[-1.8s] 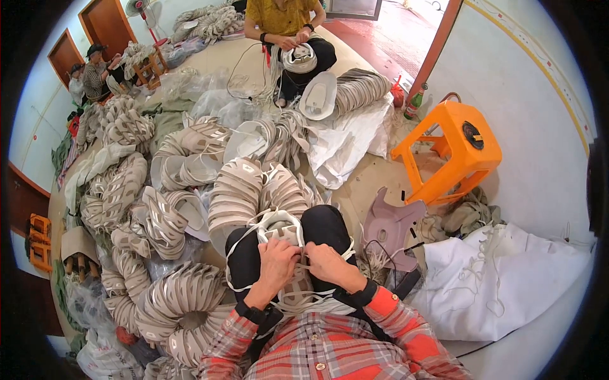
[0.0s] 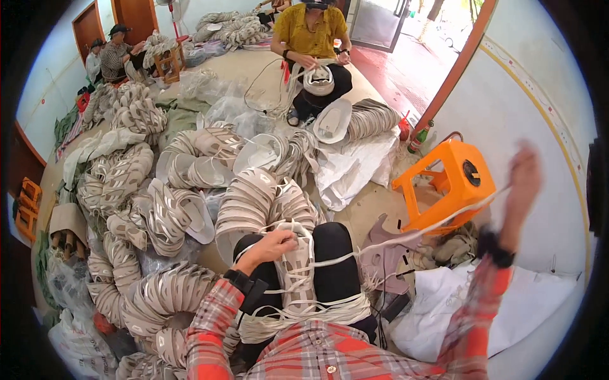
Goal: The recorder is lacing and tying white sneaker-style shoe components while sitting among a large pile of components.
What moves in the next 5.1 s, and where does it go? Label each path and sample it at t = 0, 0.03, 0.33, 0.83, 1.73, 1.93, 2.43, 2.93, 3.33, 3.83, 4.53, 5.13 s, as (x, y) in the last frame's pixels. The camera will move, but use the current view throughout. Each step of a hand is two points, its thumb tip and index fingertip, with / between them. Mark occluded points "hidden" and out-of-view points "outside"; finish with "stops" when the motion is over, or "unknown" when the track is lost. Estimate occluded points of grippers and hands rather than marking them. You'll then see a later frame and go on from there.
flat white shoelace: (366, 250) (367, 250) (312, 267) (301, 271) (285, 290) (299, 277) (285, 271) (270, 265) (230, 282) (225, 324) (284, 263) (286, 263)
left hand: (296, 245)/(294, 243) (297, 245)/(295, 245) (297, 242)/(299, 246) (302, 247)/(301, 250) (295, 274)/(293, 261) (302, 270)/(302, 264) (277, 270)/(280, 270) (217, 263)/(215, 262) (134, 293)/(135, 292) (196, 261)/(198, 254) (281, 266)/(278, 267) (287, 265)/(280, 266)
right hand: (530, 152)/(527, 137) (490, 176)/(489, 162) (318, 268)/(316, 262) (305, 267)/(305, 263) outside (269, 375)/(262, 368) (300, 275)/(295, 267) (319, 275)/(322, 276) (285, 264)/(288, 263) (258, 359)/(258, 353) (291, 260)/(286, 262) (290, 264)/(292, 269)

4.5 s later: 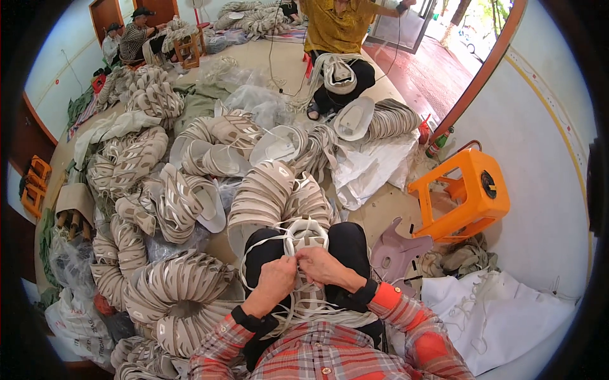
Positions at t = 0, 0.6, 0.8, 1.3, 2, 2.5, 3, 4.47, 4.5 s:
flat white shoelace: (295, 261) (297, 262) (296, 264) (275, 263) (300, 261) (329, 252) (367, 256) (313, 265) (312, 265)
left hand: (292, 264)/(288, 265) (298, 264)/(290, 264) (293, 265)/(285, 272) (236, 272)/(239, 257) (280, 258)/(283, 255) (280, 279)/(283, 273) (306, 263)/(309, 256) (298, 248)/(293, 248) (300, 250)/(296, 251)
right hand: (303, 259)/(297, 260) (301, 262)/(302, 268) (303, 260)/(303, 260) (326, 227)/(320, 224) (339, 233)/(332, 233) (436, 204)/(434, 204) (495, 222)/(491, 220) (328, 269)/(332, 264) (327, 269)/(331, 264)

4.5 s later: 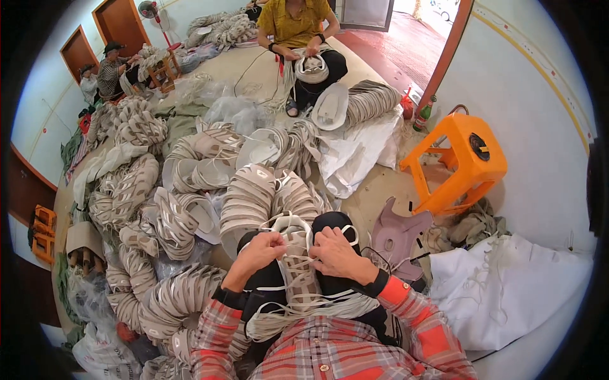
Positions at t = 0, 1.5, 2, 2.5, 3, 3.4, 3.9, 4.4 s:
flat white shoelace: (300, 260) (286, 260) (282, 255) (278, 253) (277, 249) (288, 250) (295, 258) (289, 275)
left hand: (285, 247)/(282, 248) (276, 254)/(275, 253) (279, 251)/(278, 257) (231, 259)/(239, 253) (254, 261)/(254, 249) (259, 260)/(259, 251) (287, 282)/(282, 282) (270, 276)/(269, 275)
right hand: (316, 261)/(320, 256) (309, 249)/(306, 242) (290, 248)/(286, 246) (319, 216)/(319, 214) (318, 215)/(311, 218) (354, 201)/(348, 203) (353, 215)/(353, 212) (315, 267)/(317, 266)

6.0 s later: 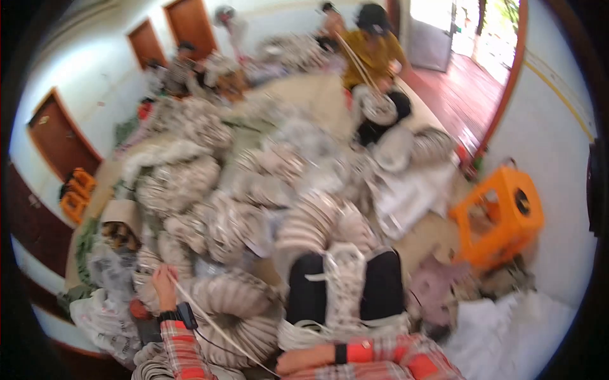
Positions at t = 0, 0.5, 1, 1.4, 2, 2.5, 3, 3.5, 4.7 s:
flat white shoelace: (224, 334) (328, 304) (330, 301) (328, 301) (332, 302) (331, 302) (342, 286) (388, 292) (350, 290)
left hand: (163, 266)/(170, 267) (322, 303)/(321, 302) (325, 301)/(321, 303) (324, 303)/(320, 305) (325, 306)/(325, 301) (327, 305)/(324, 302) (337, 305)/(335, 304) (321, 315)/(323, 312) (341, 300)/(346, 293)
right hand: (288, 364)/(284, 368) (338, 311)/(337, 303) (335, 315)/(333, 298) (336, 304)/(334, 305) (340, 302)/(338, 300) (337, 301)/(335, 300) (369, 259)/(364, 260) (539, 229)/(535, 227) (356, 303)/(357, 295)

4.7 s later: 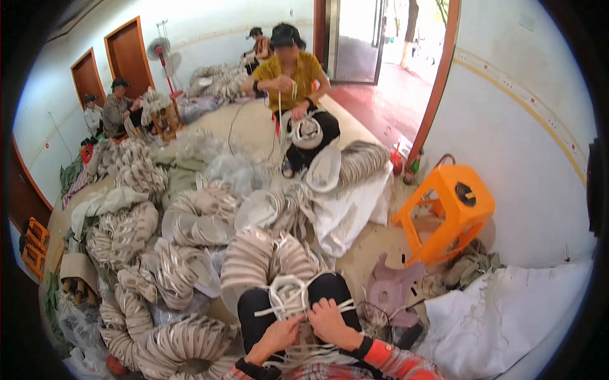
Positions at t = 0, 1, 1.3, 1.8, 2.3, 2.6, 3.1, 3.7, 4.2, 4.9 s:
flat white shoelace: (306, 313) (292, 317) (289, 317) (216, 333) (280, 320) (286, 319) (287, 317) (285, 315) stops
left hand: (299, 325)/(304, 317) (268, 322)/(266, 323) (242, 315)/(241, 322) (53, 308)/(56, 312) (233, 322)/(233, 317) (279, 321)/(280, 320) (278, 321)/(276, 321) (280, 319)/(280, 321) (281, 320)/(281, 323) (228, 337)/(233, 331)
right hand: (316, 324)/(314, 318) (313, 322)/(318, 319) (324, 333)/(328, 328) (304, 313)/(304, 311) (293, 340)/(289, 337) (294, 325)/(293, 318) (294, 334)/(290, 316) (293, 319)/(288, 317) (289, 318)/(290, 320) (335, 286)/(339, 284)

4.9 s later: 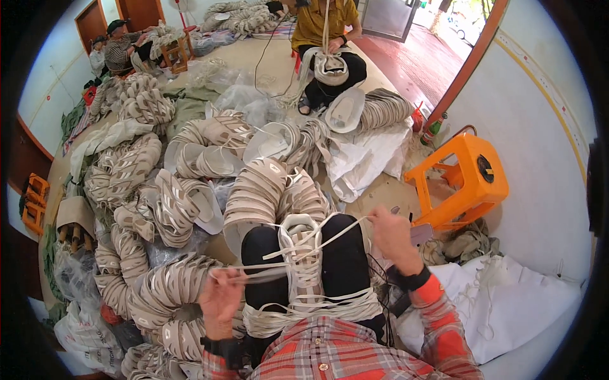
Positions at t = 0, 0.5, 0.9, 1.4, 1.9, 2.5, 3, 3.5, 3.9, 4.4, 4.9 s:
flat white shoelace: (295, 258) (296, 261) (363, 248) (385, 251) (209, 276) (283, 258) (288, 259) (289, 255) (302, 257) (324, 254) (295, 263)
left hand: (232, 283)/(238, 276) (239, 286)/(242, 274) (282, 274)/(289, 267) (313, 262)/(315, 254) unknown
right hand: (353, 234)/(357, 232) (380, 215)/(377, 212) (511, 201)/(510, 191) (554, 194)/(552, 182) (333, 210)/(327, 207) (295, 235)/(296, 235) (295, 237)/(297, 236) (298, 237)/(297, 231) (315, 263)/(319, 255) (394, 238)/(403, 236) (319, 256)/(323, 259)

